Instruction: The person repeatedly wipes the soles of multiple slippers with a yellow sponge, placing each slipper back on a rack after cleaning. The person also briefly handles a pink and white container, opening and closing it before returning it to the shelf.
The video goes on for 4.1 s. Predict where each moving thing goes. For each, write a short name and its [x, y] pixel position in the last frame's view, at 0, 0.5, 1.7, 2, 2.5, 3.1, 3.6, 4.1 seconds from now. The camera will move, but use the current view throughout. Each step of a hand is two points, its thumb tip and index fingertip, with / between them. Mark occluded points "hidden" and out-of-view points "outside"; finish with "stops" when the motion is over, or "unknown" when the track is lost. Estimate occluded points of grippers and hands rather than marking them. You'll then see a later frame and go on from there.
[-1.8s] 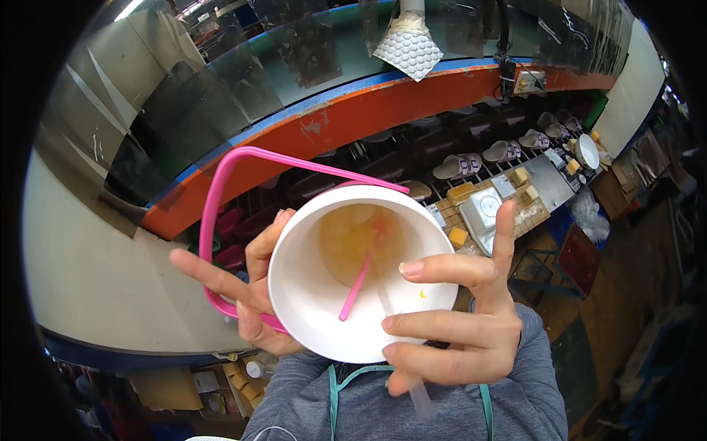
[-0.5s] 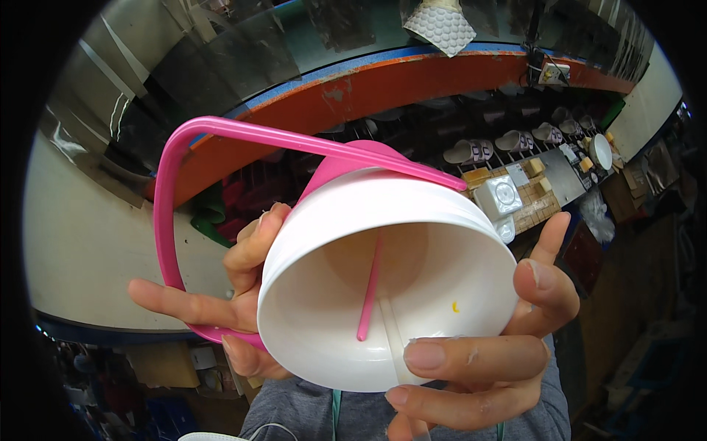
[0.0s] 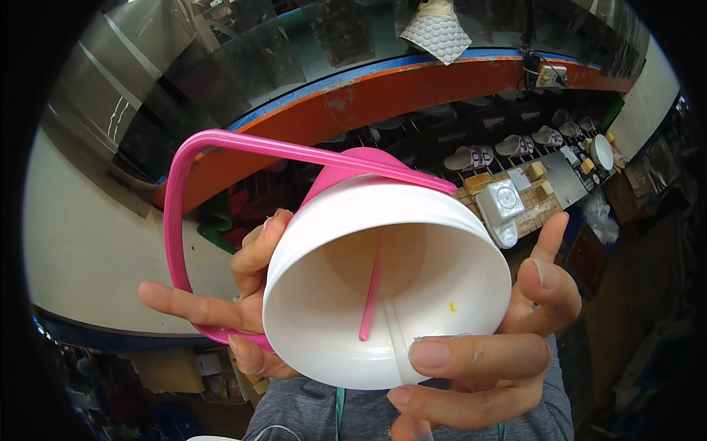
pink and white container with handle: [381, 271] [385, 274] [386, 273] [388, 276] [390, 277] [397, 282] [405, 282] [406, 281]
clear plastic spoon: [397, 347] [401, 350] [396, 349] [396, 351] [399, 356] [406, 359] [413, 360] [412, 359]
thin pink utensil: [372, 291] [375, 295] [372, 292] [372, 296] [373, 303] [378, 316] [386, 318] [384, 318]
left hand: [252, 373]/[144, 280] [254, 375]/[143, 280] [234, 352]/[149, 260] [229, 349]/[150, 258] [218, 347]/[146, 262] [244, 357]/[158, 287] [240, 369]/[170, 282] [248, 360]/[172, 282]
right hand: outside/[392, 391] outside/[400, 398] outside/[395, 395] outside/[391, 394] outside/[408, 417] outside/[414, 416] [426, 433]/[432, 400] outside/[416, 406]

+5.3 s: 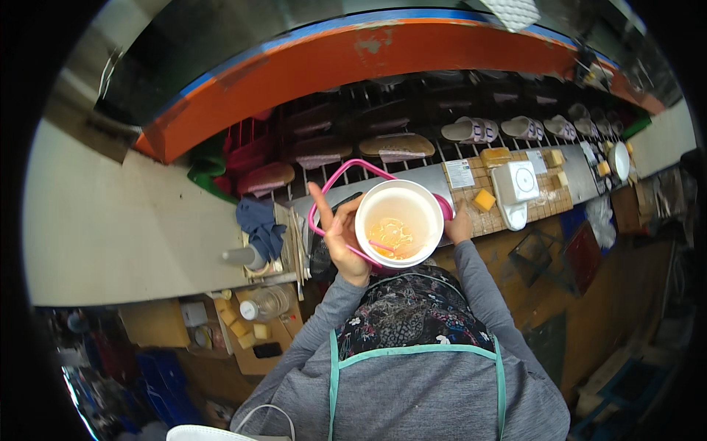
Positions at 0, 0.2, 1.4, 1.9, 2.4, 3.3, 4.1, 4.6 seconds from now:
pink and white container with handle: [398, 225] [405, 221] [369, 204] [375, 245] [333, 251] [196, 380] [198, 333] [203, 316]
pink round lid: [444, 208] [462, 214] [416, 170] [393, 224] [368, 212] [193, 376] [179, 341] [184, 322]
left hand: [335, 220]/[313, 187] [347, 208]/[324, 177] [287, 202]/[262, 150] [254, 210]/[261, 151] [193, 298]/[171, 240] [147, 437]/[158, 421] [159, 358]/[157, 348] [168, 333]/[165, 328]
right hand: [446, 215]/[460, 197] [471, 207]/[468, 197] [374, 271]/[336, 176] [381, 334]/[294, 315] [342, 392]/[199, 316] [312, 268]/[305, 274] [360, 251]/[351, 250] [370, 261]/[359, 257]

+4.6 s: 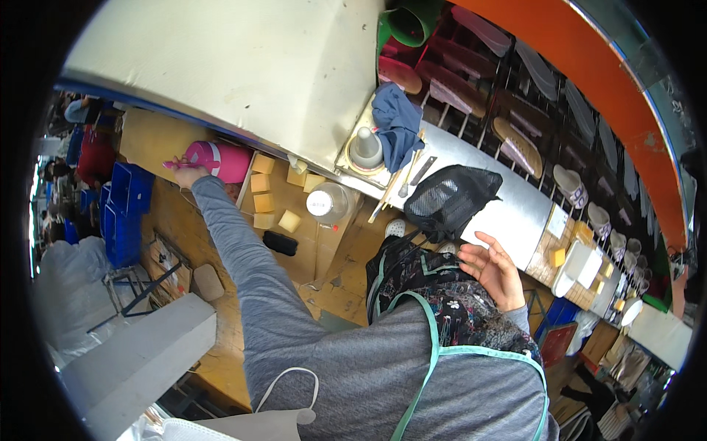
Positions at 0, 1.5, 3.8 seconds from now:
pink and white container with handle: [223, 163] [559, 255] hidden
pink round lid: [198, 159] [565, 251] hidden
left hand: [173, 164]/[173, 156] outside [647, 308]/[655, 296]
right hand: [492, 249]/[475, 233] [553, 385]/[543, 323] [559, 387]/[570, 394]

